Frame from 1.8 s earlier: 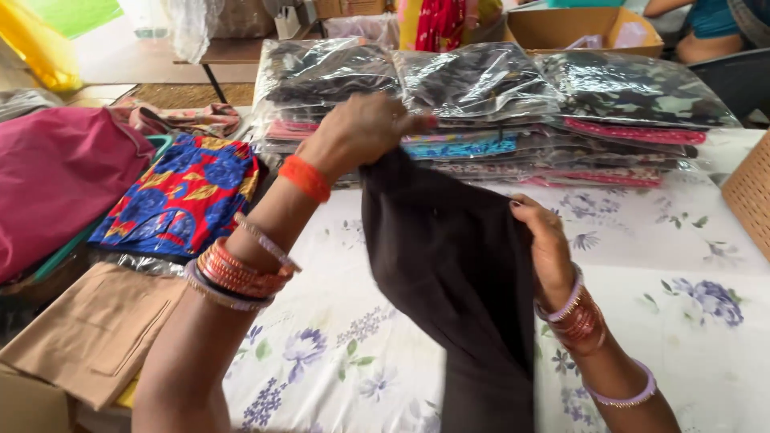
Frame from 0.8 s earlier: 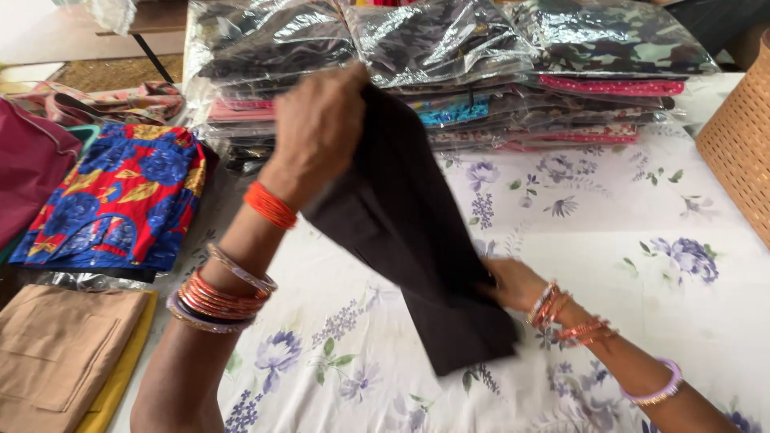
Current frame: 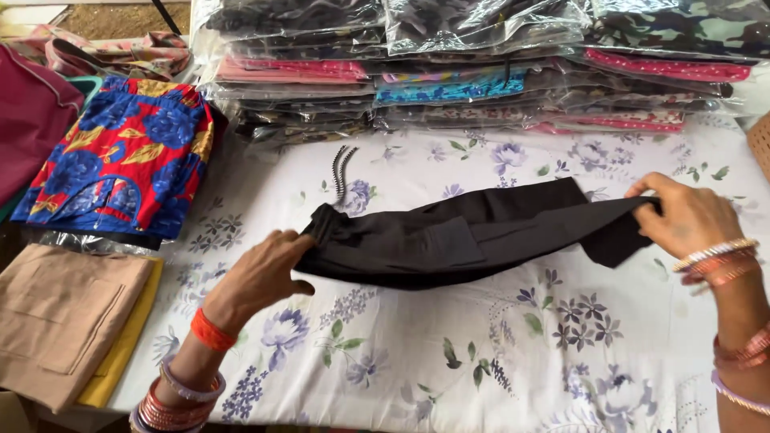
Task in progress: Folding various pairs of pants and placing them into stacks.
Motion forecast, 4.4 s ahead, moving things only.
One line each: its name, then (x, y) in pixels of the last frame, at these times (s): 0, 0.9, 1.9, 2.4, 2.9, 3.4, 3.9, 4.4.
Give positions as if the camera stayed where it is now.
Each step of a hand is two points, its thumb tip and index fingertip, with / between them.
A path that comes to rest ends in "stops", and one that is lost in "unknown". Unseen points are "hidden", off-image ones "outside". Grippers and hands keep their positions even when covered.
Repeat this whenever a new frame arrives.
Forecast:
black cargo pants: (463, 241) (424, 246) (455, 293) (447, 291) (472, 269) (473, 312) (464, 313) (463, 311)
left hand: (316, 288)/(313, 251) (311, 295)/(327, 275) (395, 229)/(369, 182) (306, 166)/(296, 169) (525, 342)/(549, 266) (340, 263)/(335, 252) (331, 311)/(344, 298) (325, 258)/(324, 247)
right hand: (642, 208)/(637, 196) (561, 221)/(593, 214) (580, 280)/(593, 240) (579, 281)/(585, 242) (605, 282)/(583, 245) (535, 254)/(528, 241) (448, 256)/(444, 243) (444, 246)/(446, 236)

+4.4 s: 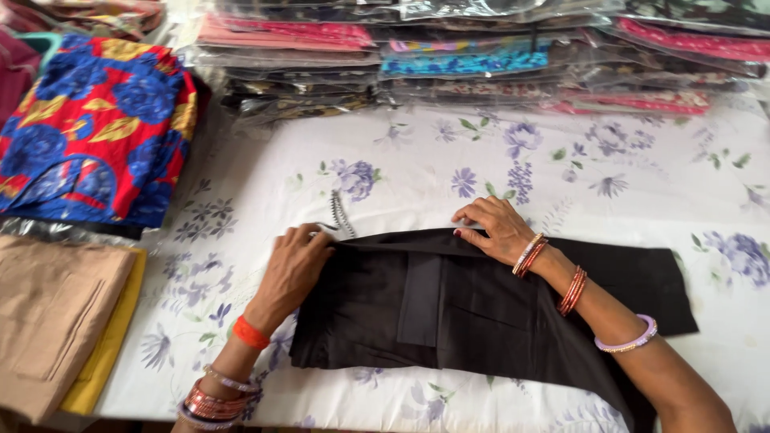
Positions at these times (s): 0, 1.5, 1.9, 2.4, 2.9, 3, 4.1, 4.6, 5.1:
black cargo pants: (481, 307) (486, 291) (493, 291) (493, 294) (490, 288) (486, 288) (479, 293) (481, 285) (479, 286)
left hand: (330, 251)/(329, 239) (338, 241)/(329, 229) (339, 240)/(332, 231) (344, 284)/(306, 267) (320, 270)/(301, 256) (321, 277)/(298, 259) (404, 274)/(398, 225) (400, 266)/(399, 218) (385, 260)/(377, 211)
right hand: (458, 235)/(459, 225) (664, 257)/(689, 239) (675, 261)/(695, 231) (669, 284)/(712, 273) (670, 275)/(698, 256) (654, 283)/(686, 256) (586, 276)/(598, 232) (584, 266)/(610, 226) (578, 270)/(588, 227)

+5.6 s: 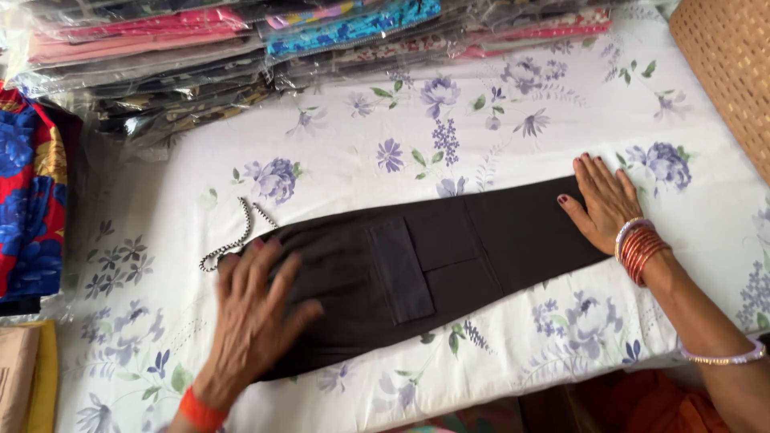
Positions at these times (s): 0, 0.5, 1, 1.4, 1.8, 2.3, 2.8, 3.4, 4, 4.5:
black cargo pants: (421, 267) (419, 268) (427, 245) (405, 300) (416, 260) (425, 249) (414, 250) (409, 250) (399, 251) (408, 245)
left hand: (319, 306)/(294, 256) (281, 375)/(288, 345) (219, 313)/(217, 279) (101, 332)/(105, 312) (211, 239)/(208, 224) (273, 224)/(272, 193) (311, 241)/(289, 197) (319, 245)/(298, 198) (290, 308)/(258, 269) (370, 250)/(347, 197)
right hand: (565, 200)/(581, 160) (522, 236)/(529, 188) (553, 251)/(526, 219) (651, 221)/(650, 219) (591, 191)/(595, 189) (580, 192)/(601, 151) (522, 215)/(526, 170) (515, 208)/(535, 162) (561, 218)/(569, 176) (451, 243)/(449, 195)

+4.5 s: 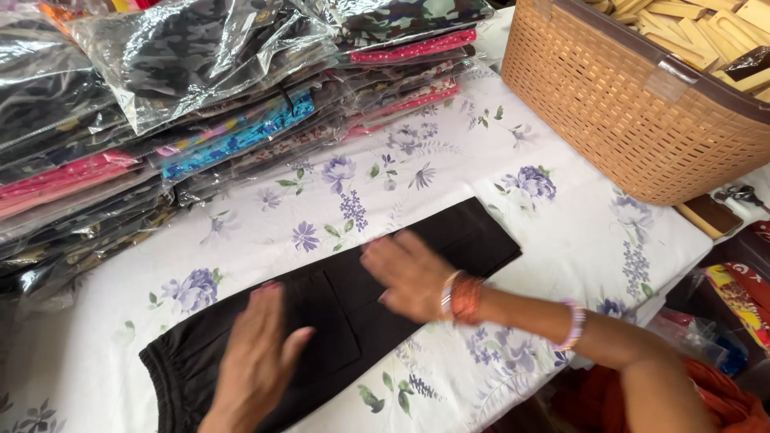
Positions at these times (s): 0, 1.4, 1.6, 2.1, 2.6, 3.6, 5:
black cargo pants: (343, 315) (356, 318) (346, 328) (334, 313) (335, 277) (359, 329) (365, 326)
left hand: (306, 331)/(273, 287) (198, 349)/(189, 344) (193, 383)/(178, 366) (98, 374)/(99, 354) (162, 409)/(172, 402) (363, 356)/(340, 307) (229, 371)/(193, 338)
right hand: (384, 300)/(369, 257) (453, 231)/(449, 199) (444, 247)/(435, 206) (467, 208)/(465, 192) (492, 213)/(491, 205) (387, 352)/(364, 295) (471, 223)/(475, 185)

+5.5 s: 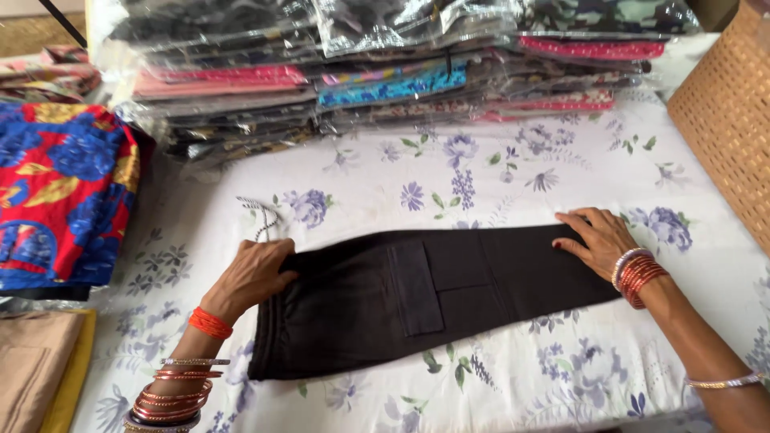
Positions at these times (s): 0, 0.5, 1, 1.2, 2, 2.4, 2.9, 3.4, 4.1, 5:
black cargo pants: (443, 286) (449, 285) (428, 215) (430, 255) (431, 283) (429, 286) (428, 295) (432, 281) (433, 283) (423, 284)
left hand: (298, 270)/(288, 253) (274, 268)/(271, 243) (257, 258)/(265, 256) (270, 327)/(273, 314) (379, 299)/(374, 250) (324, 278)/(316, 241) (416, 316)/(406, 263) (362, 311)/(359, 264) (362, 312)/(357, 268) (228, 314)/(222, 295)
right hand: (559, 244)/(560, 217) (581, 254)/(573, 223) (608, 208)/(603, 198) (612, 249)/(607, 240) (489, 271)/(486, 230) (564, 235)/(570, 202) (432, 300)/(425, 256) (602, 226)/(605, 207) (624, 276)/(619, 272) (428, 259)/(424, 209)

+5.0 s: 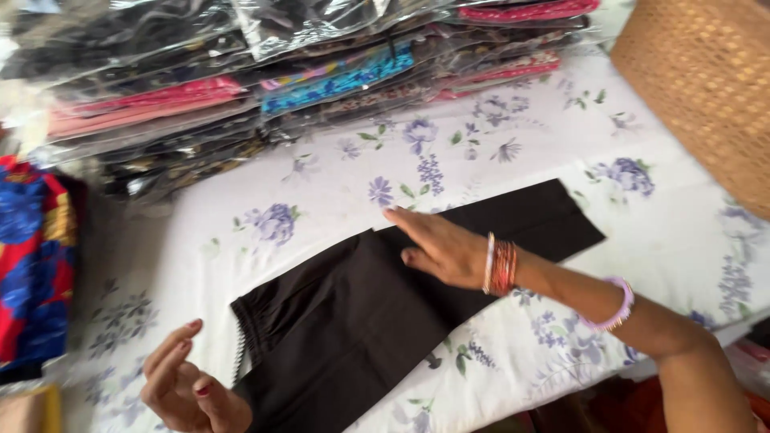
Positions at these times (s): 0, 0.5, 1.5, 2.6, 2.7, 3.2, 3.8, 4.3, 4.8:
black cargo pants: (403, 289) (403, 279) (403, 277) (386, 297) (389, 298) (379, 307) (410, 280) (403, 273) (402, 271)
left hand: (196, 374)/(186, 354) (306, 338)/(306, 315) (396, 334)/(391, 313) (355, 361)/(362, 349) (356, 361)/(364, 349) (334, 322)/(334, 302) (399, 295)/(396, 280) (374, 272)/(367, 252) (380, 272)/(375, 252)
right hand: (404, 259)/(389, 209) (550, 214)/(555, 178) (536, 203)/(540, 169) (330, 249)/(294, 216) (331, 248)/(296, 213) (413, 318)/(388, 280) outside/(330, 432) (447, 288)/(425, 259) (543, 198)/(548, 166)

